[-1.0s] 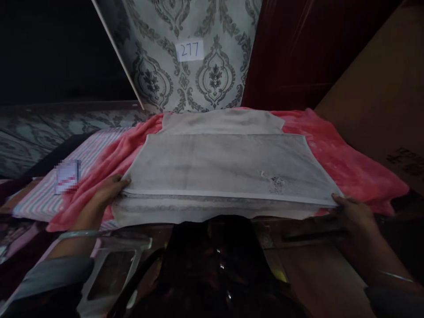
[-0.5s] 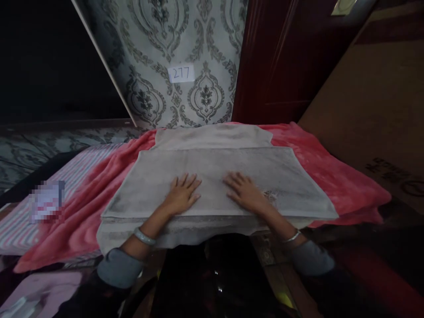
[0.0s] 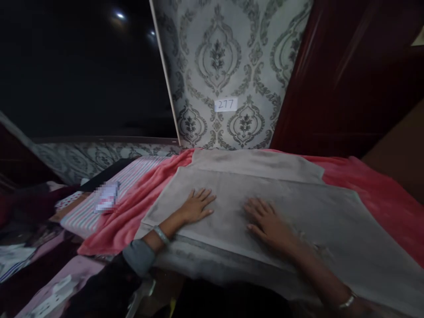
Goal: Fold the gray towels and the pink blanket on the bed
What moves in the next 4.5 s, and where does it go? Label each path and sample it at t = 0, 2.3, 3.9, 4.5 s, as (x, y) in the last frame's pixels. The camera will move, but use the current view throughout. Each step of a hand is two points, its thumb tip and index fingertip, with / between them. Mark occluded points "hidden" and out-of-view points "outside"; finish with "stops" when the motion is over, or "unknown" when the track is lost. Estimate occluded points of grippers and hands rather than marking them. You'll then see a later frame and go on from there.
gray embroidered towel: (255, 215) (261, 216) (248, 213) (234, 204)
left hand: (213, 212)/(216, 198) (169, 200)/(169, 192) (157, 226)/(161, 219) (197, 218)/(195, 201)

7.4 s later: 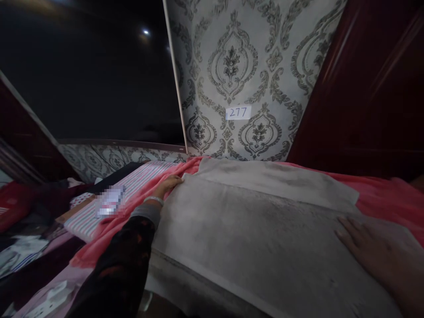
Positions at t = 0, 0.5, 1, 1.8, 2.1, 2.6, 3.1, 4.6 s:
gray embroidered towel: (255, 237) (266, 247) (313, 270) (308, 257) (306, 258) (310, 259) (306, 257) (311, 257)
left hand: (185, 180)/(185, 182) (175, 203)/(177, 200) (254, 211)/(264, 196) (230, 213)/(232, 200) (231, 216)/(235, 202) (236, 223)/(239, 207) (238, 225)/(240, 208) (286, 205)/(283, 195)

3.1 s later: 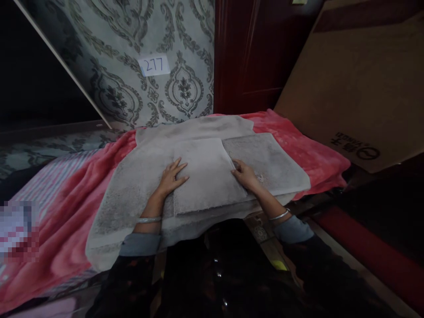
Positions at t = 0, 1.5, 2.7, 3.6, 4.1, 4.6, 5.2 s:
gray embroidered towel: (232, 172) (235, 172) (233, 172) (230, 172) (229, 173) (224, 171) (205, 178)
left hand: (188, 177)/(187, 164) (217, 149)/(215, 143) (203, 148)/(202, 142) (187, 157)/(182, 148) (182, 154)/(180, 154) unknown
right hand: (233, 172)/(230, 160) (233, 180)/(231, 178) (215, 190)/(211, 176) (199, 157)/(201, 149) (198, 156)/(200, 147) (195, 143)/(196, 134) (182, 162)/(182, 153)

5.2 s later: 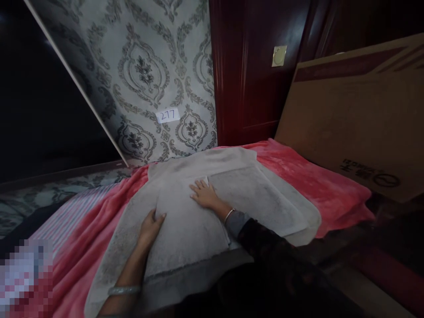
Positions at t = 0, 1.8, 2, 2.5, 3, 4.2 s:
gray embroidered towel: (215, 212) (217, 214) (216, 214) (196, 216) (190, 220) (198, 212)
left hand: (164, 213)/(159, 209) (162, 212)/(156, 205) (163, 213)/(157, 206) (162, 217)/(158, 207) (162, 219)/(162, 209) (174, 219)/(172, 223)
right hand: (191, 196)/(192, 186) (270, 190)/(270, 184) (272, 190)/(268, 188) (193, 195)/(186, 188) unknown

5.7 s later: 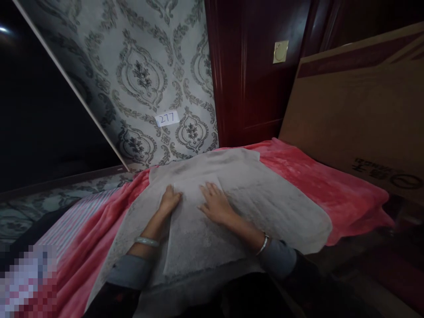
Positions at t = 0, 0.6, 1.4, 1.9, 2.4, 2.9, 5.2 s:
left hand: (183, 192)/(178, 186) (199, 197)/(195, 187) (192, 201)/(187, 193) (202, 242)/(201, 220) (207, 270)/(204, 240) (202, 276)/(203, 247) (171, 217)/(170, 216)
right hand: (199, 206)/(200, 186) (201, 189)/(201, 177) (204, 191)/(206, 182) (218, 221)/(214, 207) (223, 248)/(216, 225) (248, 262)/(227, 238) unknown

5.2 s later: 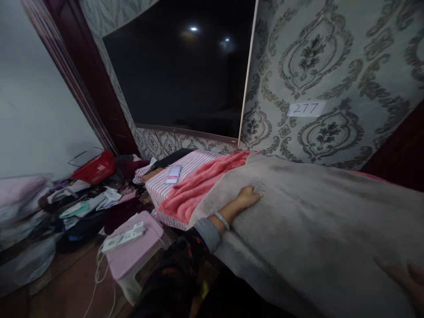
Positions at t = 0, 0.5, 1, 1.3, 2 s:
gray embroidered towel: (305, 225) (294, 231) (295, 223) (292, 223) (299, 223)

